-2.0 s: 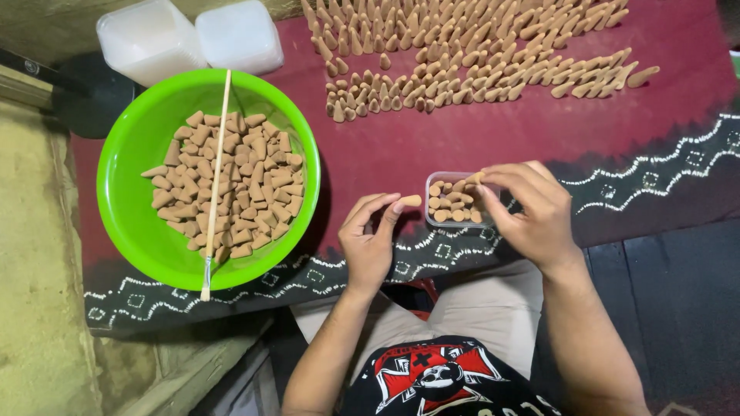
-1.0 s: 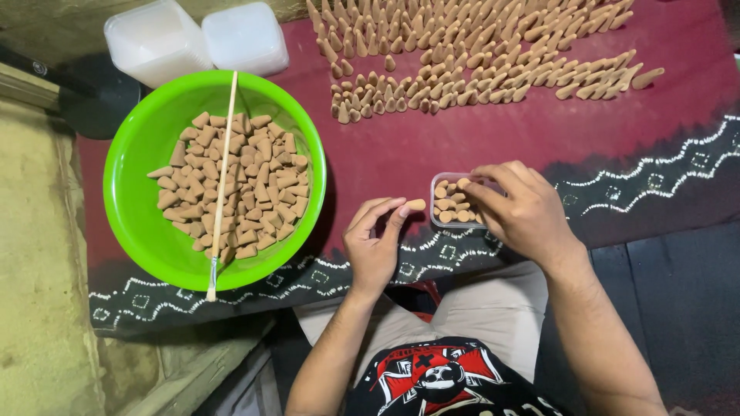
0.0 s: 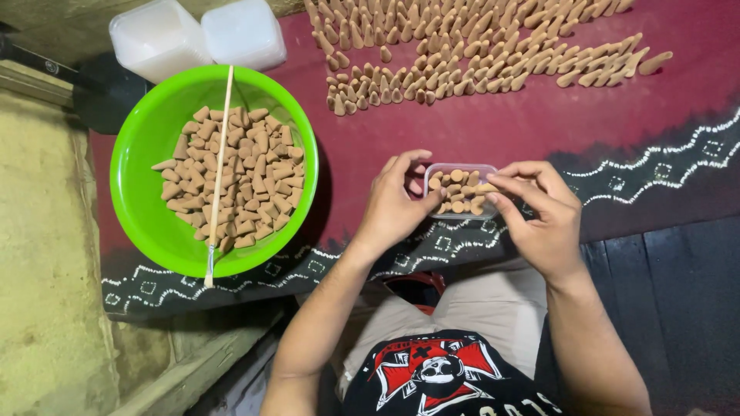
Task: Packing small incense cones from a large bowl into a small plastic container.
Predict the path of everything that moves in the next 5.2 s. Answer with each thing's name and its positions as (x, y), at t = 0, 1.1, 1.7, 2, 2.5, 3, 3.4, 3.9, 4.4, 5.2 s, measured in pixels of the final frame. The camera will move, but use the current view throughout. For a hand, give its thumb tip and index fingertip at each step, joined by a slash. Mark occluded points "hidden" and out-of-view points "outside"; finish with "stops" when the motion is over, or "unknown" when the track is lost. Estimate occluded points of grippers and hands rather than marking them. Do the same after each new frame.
left hand: (439, 193)/(425, 153) (436, 191)/(432, 166) stops
right hand: (489, 187)/(489, 177) (486, 204)/(477, 199) (516, 150)/(509, 142) (509, 70)/(500, 51) (494, 61)/(488, 61) (485, 70)/(488, 66) (493, 65)/(496, 66) (484, 66)/(489, 64) (486, 62)/(486, 64) (497, 60)/(495, 57)

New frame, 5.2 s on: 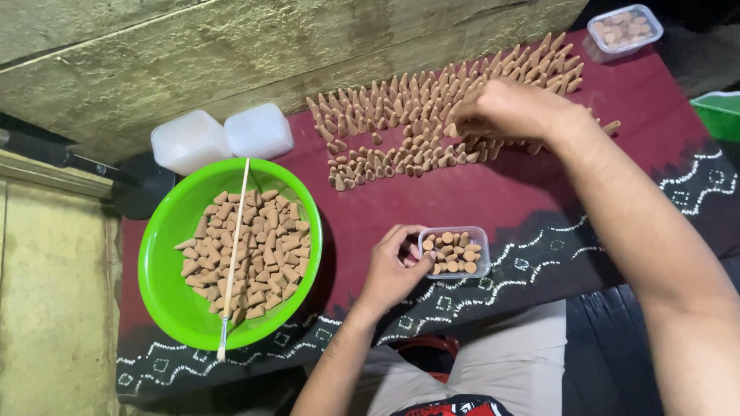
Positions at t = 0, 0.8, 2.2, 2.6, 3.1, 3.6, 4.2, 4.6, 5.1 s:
tan incense cone: (453, 129) (510, 214) (516, 217) (518, 222) (519, 218) (515, 223) (495, 231) (470, 230) (467, 231)
tan incense cone: hidden hidden (515, 224) (521, 223) (529, 222) (518, 219) (503, 215) (503, 215) (495, 222)
right hand: (470, 138)/(469, 136) (519, 219)/(518, 212) (521, 223)/(510, 213) (518, 225)/(518, 215) (515, 228)/(516, 213) (516, 227)/(514, 220) (489, 232)/(496, 227) (470, 235)/(467, 235) (483, 231)/(481, 227)

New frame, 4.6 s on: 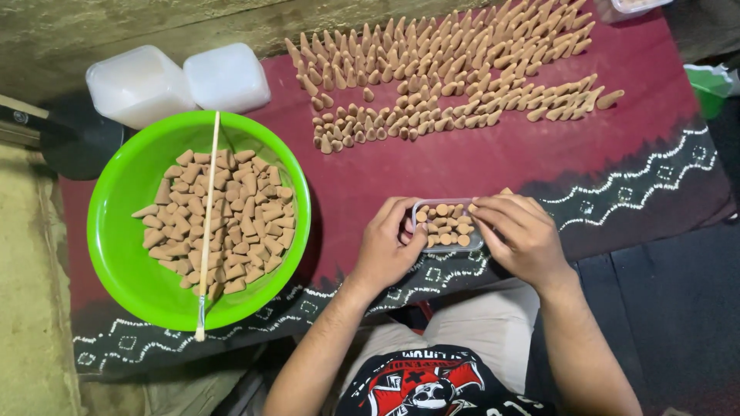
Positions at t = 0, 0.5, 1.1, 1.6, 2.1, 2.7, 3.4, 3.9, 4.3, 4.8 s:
tan incense cone: (506, 192) (500, 200) (492, 210) (464, 226) (440, 222) (428, 220) hidden hidden hidden hidden
left hand: (420, 227)/(420, 201) (421, 227)/(421, 202) (420, 227)/(421, 202) (420, 227)/(420, 201) (419, 227)/(417, 199) (419, 227)/(412, 197) (421, 226)/(430, 216) stops
right hand: (474, 214)/(472, 214) (487, 209)/(485, 205) (490, 214)/(492, 209) (463, 230)/(463, 230) (442, 227)/(438, 228) (428, 227)/(427, 223) (436, 240)/(434, 225) (518, 147)/(515, 135) (498, 82)/(504, 71) (494, 68)/(497, 65)

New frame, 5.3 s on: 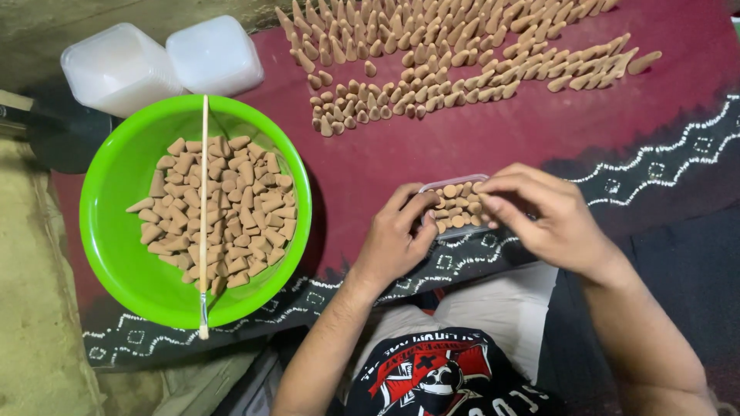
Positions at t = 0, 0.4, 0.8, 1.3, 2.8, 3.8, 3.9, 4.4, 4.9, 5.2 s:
tan incense cone: (481, 199) (451, 208) (442, 214) (444, 215) hidden hidden hidden hidden hidden hidden
tan incense cone: hidden hidden hidden hidden hidden (512, 202) (518, 228) (492, 253) (468, 219) (462, 216)
left hand: (430, 214)/(437, 198) (430, 213)/(438, 202) (429, 212)/(439, 200) (430, 213)/(438, 201) (424, 80)/(421, 65) (498, 198)/(505, 192) (507, 223)/(513, 217) (470, 256)/(475, 252) (451, 252)/(448, 236) (461, 245)/(460, 229)
right hand: (489, 202)/(479, 192) (463, 219)/(453, 213) (451, 221)/(444, 216) (463, 226)/(448, 222) (558, 178)/(554, 173) (567, 192)/(565, 190) (552, 223)/(556, 214) (499, 255)/(508, 248) (478, 224)/(474, 222) (481, 223)/(468, 221)

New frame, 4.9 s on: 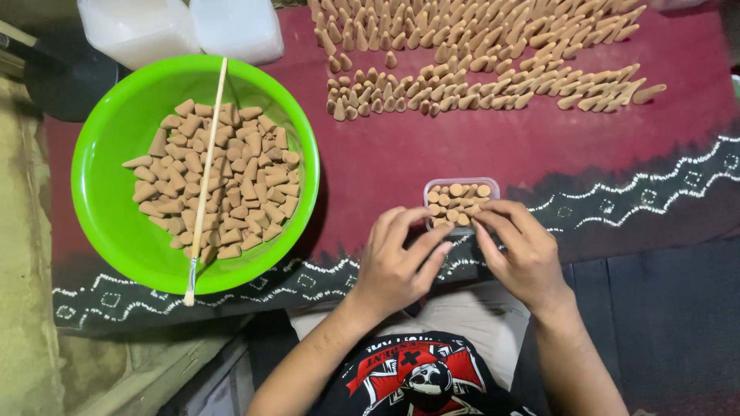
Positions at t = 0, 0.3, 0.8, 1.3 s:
left hand: (449, 242)/(449, 225) (458, 238)/(460, 223) (445, 233)/(460, 223) (460, 209)/(456, 193)
right hand: (478, 219)/(474, 216) (479, 220)/(468, 215) (483, 225)/(469, 216) (535, 202)/(530, 200)

